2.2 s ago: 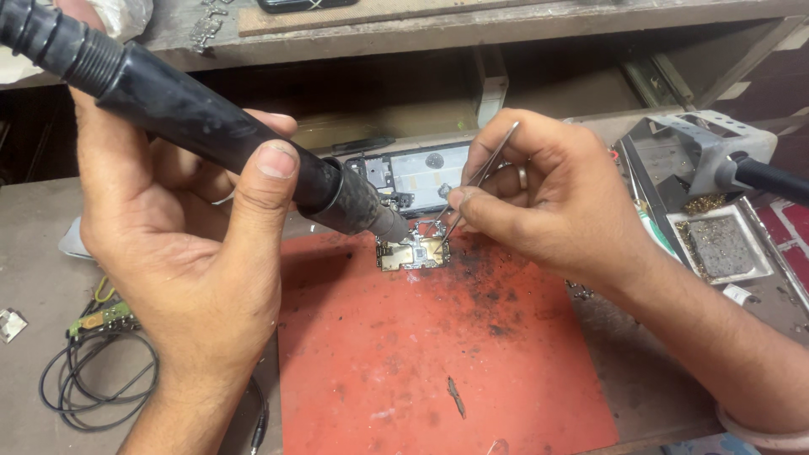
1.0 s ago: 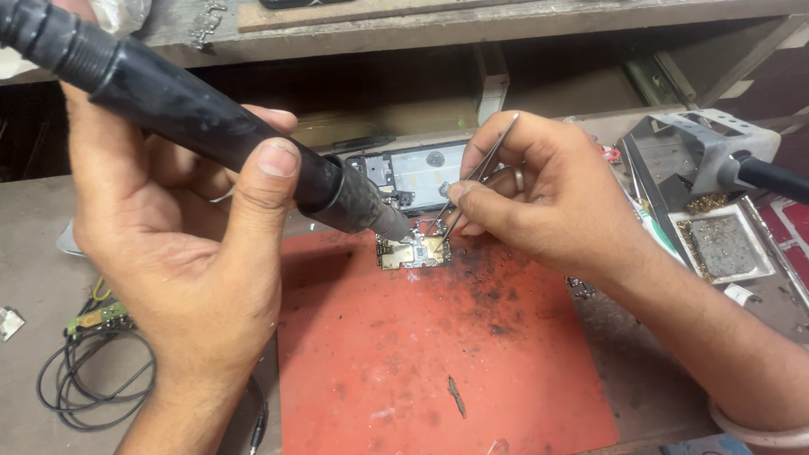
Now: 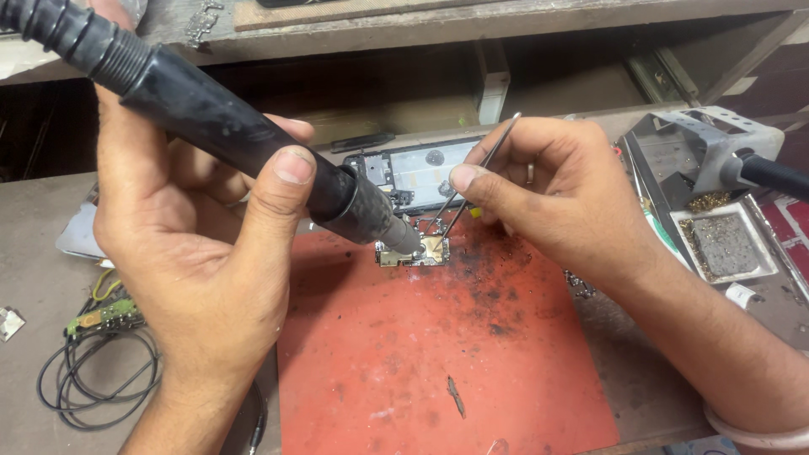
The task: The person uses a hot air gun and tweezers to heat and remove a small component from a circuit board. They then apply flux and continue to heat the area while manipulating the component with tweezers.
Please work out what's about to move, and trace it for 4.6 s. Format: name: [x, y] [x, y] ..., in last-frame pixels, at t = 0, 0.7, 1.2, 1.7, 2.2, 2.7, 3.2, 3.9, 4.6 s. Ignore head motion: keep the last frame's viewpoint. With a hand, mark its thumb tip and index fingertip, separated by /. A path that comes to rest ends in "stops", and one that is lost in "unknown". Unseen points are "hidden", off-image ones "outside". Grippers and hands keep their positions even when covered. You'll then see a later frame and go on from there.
left hand: [302, 150]/[119, 28] [304, 155]/[132, 30] [304, 158]/[132, 32] [306, 158]/[131, 27] [304, 158]/[133, 29] [310, 163]/[138, 33] [311, 163]/[134, 31] [298, 160]/[121, 38] [303, 161]/[119, 40]

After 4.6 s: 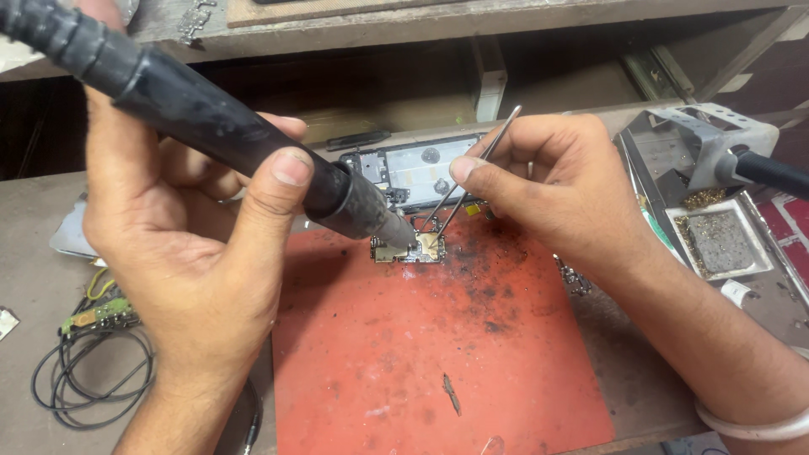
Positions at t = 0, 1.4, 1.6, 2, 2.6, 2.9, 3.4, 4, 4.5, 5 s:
black hot air gun: [221, 129] [228, 129] [231, 132] [229, 135] [240, 138] [229, 132] [227, 131] [222, 126] [232, 132] [225, 126]
left hand: [301, 155]/[117, 33] [303, 154]/[116, 34] [306, 153]/[121, 24] [311, 161]/[133, 33] [316, 162]/[134, 26] [311, 163]/[121, 27] [306, 155]/[127, 32] [303, 158]/[137, 36] [307, 149]/[118, 26] [303, 149]/[119, 34]

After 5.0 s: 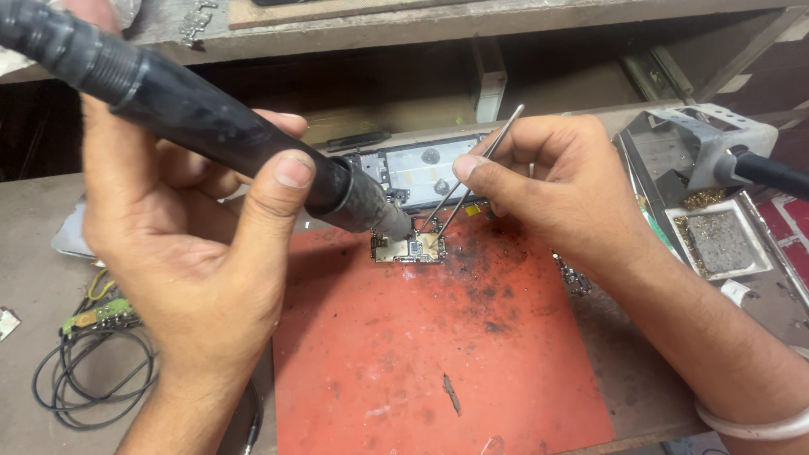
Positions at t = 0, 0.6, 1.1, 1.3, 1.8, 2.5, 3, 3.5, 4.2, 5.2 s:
black hot air gun: [220, 128] [220, 132] [236, 144] [240, 145] [239, 144] [243, 145] [241, 144] [242, 145] [232, 140] [217, 127]
left hand: [299, 150]/[112, 35] [298, 156]/[120, 37] [313, 174]/[140, 37] [318, 170]/[151, 30] [314, 173]/[139, 29] [320, 173]/[150, 34] [317, 168]/[149, 29] [317, 171]/[148, 31] [310, 163]/[156, 35] [290, 153]/[104, 29]

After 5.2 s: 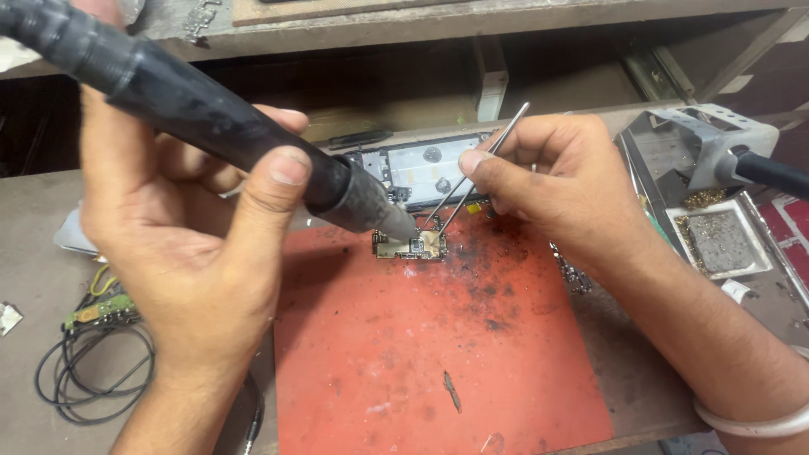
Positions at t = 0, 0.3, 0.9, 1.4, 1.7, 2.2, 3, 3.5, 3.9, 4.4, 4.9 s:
black hot air gun: [220, 125] [215, 119] [192, 116] [204, 121] [222, 128] [209, 124] [213, 125] [225, 131] [215, 129] stops
left hand: [292, 152]/[108, 28] [300, 138]/[115, 13] [278, 144]/[74, 20] [289, 143]/[85, 11] [289, 157]/[100, 40] [294, 144]/[87, 22] [294, 143]/[92, 22] [304, 149]/[111, 12] [296, 143]/[93, 14] [294, 147]/[99, 21] [301, 142]/[105, 21]

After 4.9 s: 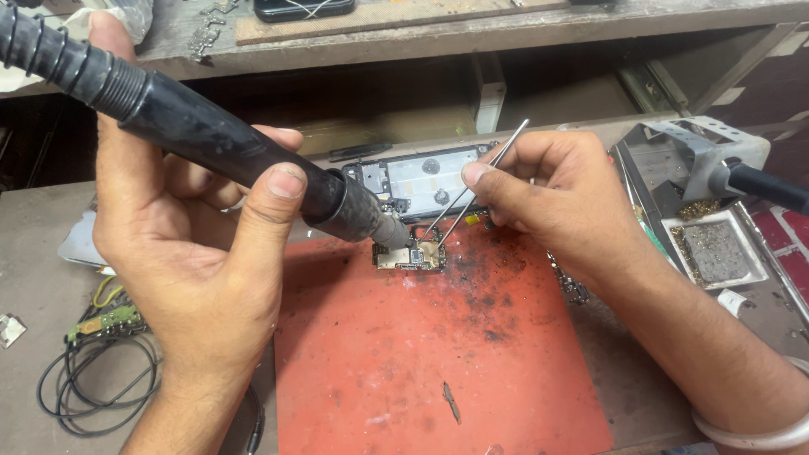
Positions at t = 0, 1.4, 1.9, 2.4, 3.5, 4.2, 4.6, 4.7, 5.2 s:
black hot air gun: [221, 147] [231, 154] [243, 159] [264, 173] [287, 188] [292, 190] [291, 190] [291, 191] [282, 190]
left hand: [301, 160]/[113, 47] [306, 177]/[134, 57] [316, 178]/[147, 46] [336, 199]/[176, 65] [354, 222]/[254, 124] [359, 220]/[267, 140] [358, 219]/[271, 142] [357, 223]/[269, 141] [355, 222]/[260, 140]

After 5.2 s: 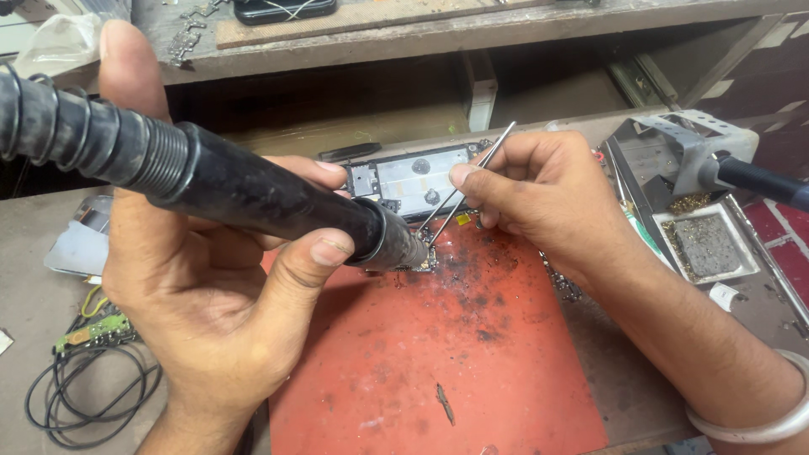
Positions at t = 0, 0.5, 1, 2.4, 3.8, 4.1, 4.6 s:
black hot air gun: [262, 197] [242, 191] [243, 191] [256, 192] [259, 173] stops
left hand: [338, 228]/[238, 146] [326, 223]/[212, 145] [324, 219]/[211, 135] [336, 221]/[218, 132] [332, 205]/[193, 92] [333, 200]/[192, 84] [330, 202]/[202, 92]

